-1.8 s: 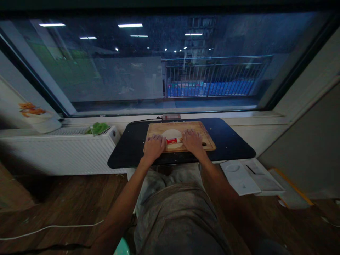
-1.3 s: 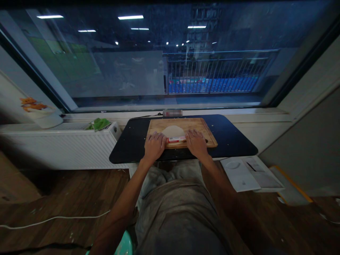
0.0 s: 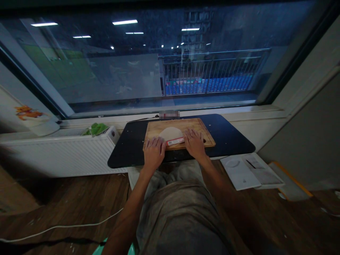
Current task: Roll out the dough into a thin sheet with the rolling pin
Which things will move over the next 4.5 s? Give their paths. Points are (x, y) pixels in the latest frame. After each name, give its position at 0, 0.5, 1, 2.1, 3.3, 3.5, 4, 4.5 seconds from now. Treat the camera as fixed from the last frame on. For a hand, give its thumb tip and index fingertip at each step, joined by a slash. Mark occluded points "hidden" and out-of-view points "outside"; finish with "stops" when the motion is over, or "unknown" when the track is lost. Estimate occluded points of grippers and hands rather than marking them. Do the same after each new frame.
left hand: (164, 143)/(163, 139) (167, 148)/(166, 140) (167, 149)/(166, 141) (169, 149)/(167, 143) (166, 141)/(164, 140) (164, 139)/(162, 138) (161, 137)/(161, 137) (162, 136)/(162, 138)
right hand: (185, 136)/(184, 131) (180, 129)/(179, 128) (179, 129)/(178, 130) (182, 132)/(180, 129) (182, 132)/(180, 132) (178, 129)/(178, 131) (184, 137)/(182, 135) (183, 131)/(182, 133)

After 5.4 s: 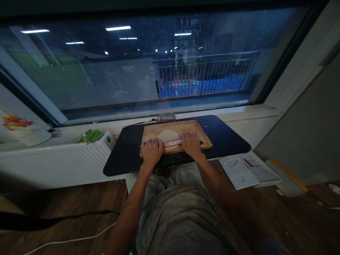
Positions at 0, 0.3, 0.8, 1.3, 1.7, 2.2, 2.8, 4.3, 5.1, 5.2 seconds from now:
right hand: (182, 134)/(180, 136) (186, 146)/(183, 141) (184, 140)/(182, 140) (183, 137)/(182, 138) (185, 146)/(183, 141) (186, 141)/(183, 139) (186, 141)/(182, 139) (185, 144)/(182, 141) (183, 149)/(181, 141) (183, 148)/(181, 141)

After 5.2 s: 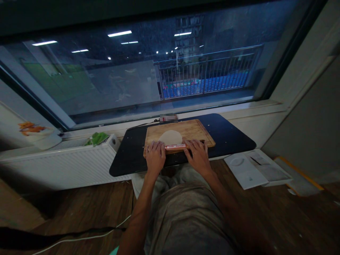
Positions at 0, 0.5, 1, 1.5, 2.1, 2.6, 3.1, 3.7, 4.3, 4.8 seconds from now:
wooden rolling pin with red and white label: (174, 147) (173, 141) (170, 137) (171, 135) (174, 128) (175, 126) (173, 134) (175, 134) (174, 139) (173, 138)
left hand: (162, 146)/(163, 143) (163, 138)/(163, 140) (161, 132)/(161, 133) (152, 132)/(154, 130) (168, 134)/(163, 136) (160, 132)/(159, 134) (154, 134)/(151, 137) (162, 133)/(163, 131) (164, 137)/(166, 137) (166, 136)/(166, 136)
right hand: (185, 148)/(183, 141) (183, 139)/(181, 137) (179, 134)/(180, 133) (181, 136)/(181, 134) (184, 131)/(185, 131) (184, 130)/(185, 128) (183, 135)/(182, 131) (184, 131)/(181, 130) (185, 137)/(183, 134) (183, 129)/(184, 126)

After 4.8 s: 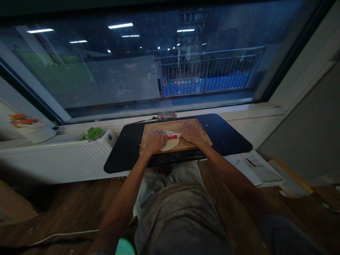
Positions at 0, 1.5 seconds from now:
wooden rolling pin with red and white label: (171, 137) (168, 144)
right hand: (182, 128)/(182, 125) (164, 163)/(166, 146)

